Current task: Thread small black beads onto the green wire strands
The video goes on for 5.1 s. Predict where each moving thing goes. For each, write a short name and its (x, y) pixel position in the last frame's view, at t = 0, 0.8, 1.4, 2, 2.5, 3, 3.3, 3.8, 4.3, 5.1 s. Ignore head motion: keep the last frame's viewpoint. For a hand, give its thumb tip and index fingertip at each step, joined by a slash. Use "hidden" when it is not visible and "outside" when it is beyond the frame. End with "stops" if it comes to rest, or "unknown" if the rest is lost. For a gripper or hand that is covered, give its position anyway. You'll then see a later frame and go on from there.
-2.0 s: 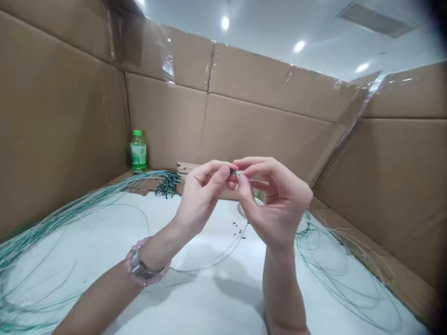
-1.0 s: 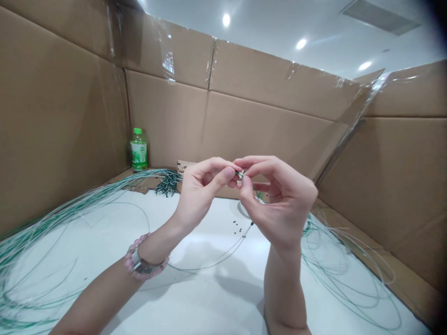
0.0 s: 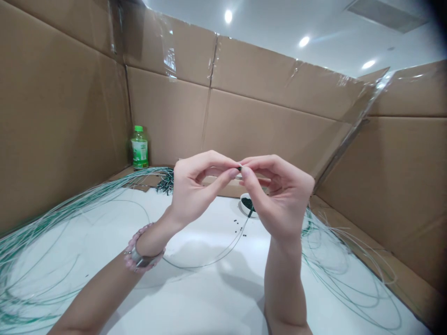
green and white wire strands: (233, 245) (236, 251) (237, 251) (227, 245) (224, 242) (234, 244) (241, 240) (240, 243) (231, 247) (230, 249)
small black bead: (240, 168) (236, 169) (238, 170) (235, 169) (239, 180) hidden hidden hidden hidden hidden
small black bead: hidden hidden hidden hidden hidden hidden hidden hidden (224, 164) (231, 172)
left hand: (238, 173)/(243, 169) (240, 174)/(237, 172) (238, 177)/(242, 175) (232, 173)/(238, 174) (226, 166)/(227, 170) (241, 198)/(242, 200) (233, 229)/(236, 227) (243, 216)/(242, 221) (229, 161)/(225, 169) (239, 170)/(226, 177)
right hand: (242, 172)/(241, 173) (247, 177)/(241, 180) (249, 177)/(240, 180) (240, 174)/(234, 173) (238, 186)/(236, 179) (249, 167)/(249, 173) (258, 167)/(258, 174) (262, 165)/(260, 174) (246, 179)/(244, 181) (245, 179)/(239, 185)

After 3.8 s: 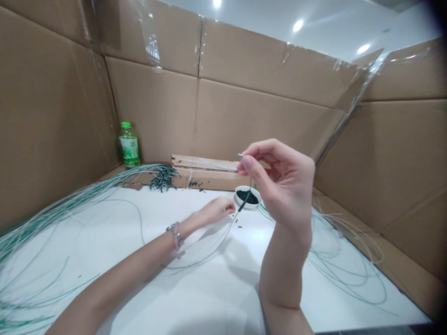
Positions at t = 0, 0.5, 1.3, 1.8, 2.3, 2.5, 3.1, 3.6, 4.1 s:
green and white wire strands: (225, 236) (213, 242) stops
small black bead: hidden (207, 156) (213, 164) (218, 163) (222, 165) (224, 163) (219, 159) stops
left hand: (237, 209)/(236, 213) (209, 153)/(210, 162) (218, 161)/(210, 170) (224, 165)/(217, 167) (226, 167)/(223, 168) (226, 169)/(226, 164) (222, 162)/(219, 164) (220, 160)/(215, 163) (224, 165)/(217, 164)
right hand: (246, 156)/(245, 164) (229, 170)/(225, 173) (227, 171)/(219, 177) (231, 170)/(222, 177) (230, 171)/(224, 174) (230, 167)/(226, 170) (223, 165)/(222, 167) (233, 165)/(226, 169) (230, 166)/(221, 173)

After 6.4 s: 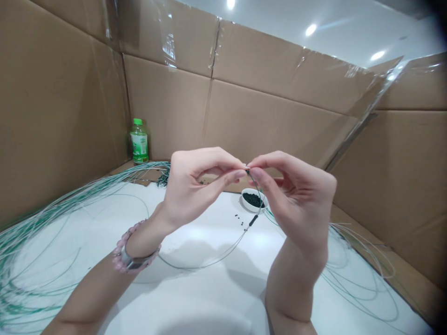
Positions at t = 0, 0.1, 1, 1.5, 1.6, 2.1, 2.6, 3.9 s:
left hand: (248, 178)/(251, 177) (248, 178)/(252, 179) (246, 170)/(244, 171) (251, 176)/(250, 175) (250, 178)/(251, 177) (249, 177)/(253, 178) (245, 174)/(257, 179) (243, 169)/(247, 167)
right hand: (254, 171)/(249, 174) (254, 173)/(249, 175) (253, 167)/(249, 170) (260, 179)/(253, 181) (261, 179)/(255, 181) (259, 182)/(253, 183) (261, 182)/(255, 183) (253, 177)/(253, 171)

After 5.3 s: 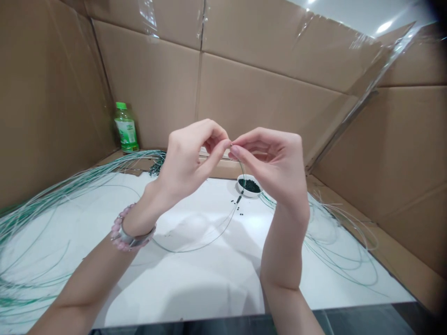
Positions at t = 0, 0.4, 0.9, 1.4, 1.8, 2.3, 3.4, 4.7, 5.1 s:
green and white wire strands: (228, 224) (232, 222) (255, 215) (256, 219) (249, 231) (243, 235) (238, 230) (238, 240) (238, 240)
left hand: (233, 143)/(226, 150) (233, 152)/(233, 154) (233, 202)/(234, 203) (238, 183)/(237, 186) (253, 138)/(244, 151) (262, 147)/(246, 159) (254, 152)/(252, 147) (250, 148)/(246, 149) (251, 149)/(248, 149)
right hand: (232, 148)/(231, 153) (248, 138)/(250, 145) (274, 136)/(276, 147) (286, 134)/(285, 143) (271, 146)/(274, 149) (259, 165)/(267, 165) (256, 150)/(255, 156) (262, 155)/(259, 161) (264, 155)/(260, 161)

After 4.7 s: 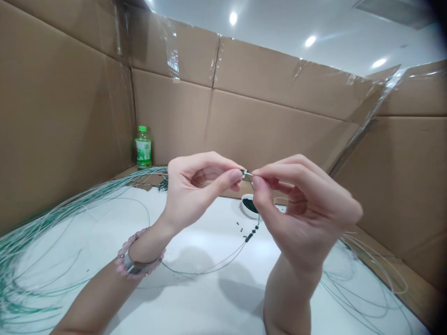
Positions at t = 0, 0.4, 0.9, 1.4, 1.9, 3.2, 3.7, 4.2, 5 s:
green and white wire strands: (234, 255) (234, 255) (233, 258) (229, 249) (228, 249) (239, 254) (251, 252) (247, 248) (230, 254)
small black bead: (243, 172) (244, 172) (245, 174) (241, 172) (244, 188) hidden hidden hidden hidden
left hand: (246, 175)/(244, 176) (247, 177)/(245, 175) (245, 180)/(247, 177) (243, 174)/(240, 175) (233, 168)/(230, 173) (238, 171)/(237, 174) unknown
right hand: (256, 181)/(252, 187) (258, 181)/(253, 187) (255, 181)/(247, 184) (245, 178)/(244, 175) (243, 194)/(243, 194) (254, 172)/(255, 180) (263, 173)/(263, 183) (272, 169)/(273, 178) (245, 181)/(242, 182)

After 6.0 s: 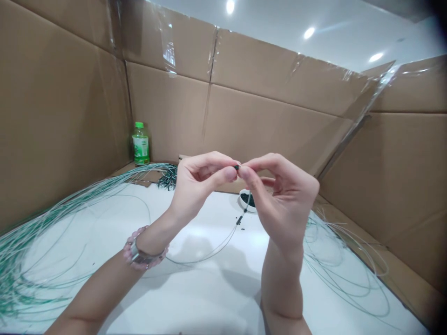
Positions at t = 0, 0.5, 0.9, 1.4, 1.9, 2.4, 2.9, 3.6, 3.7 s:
green and white wire strands: (226, 242) (229, 251) (225, 248) (226, 250) (225, 248) (225, 247) (220, 241) (227, 246) (230, 244)

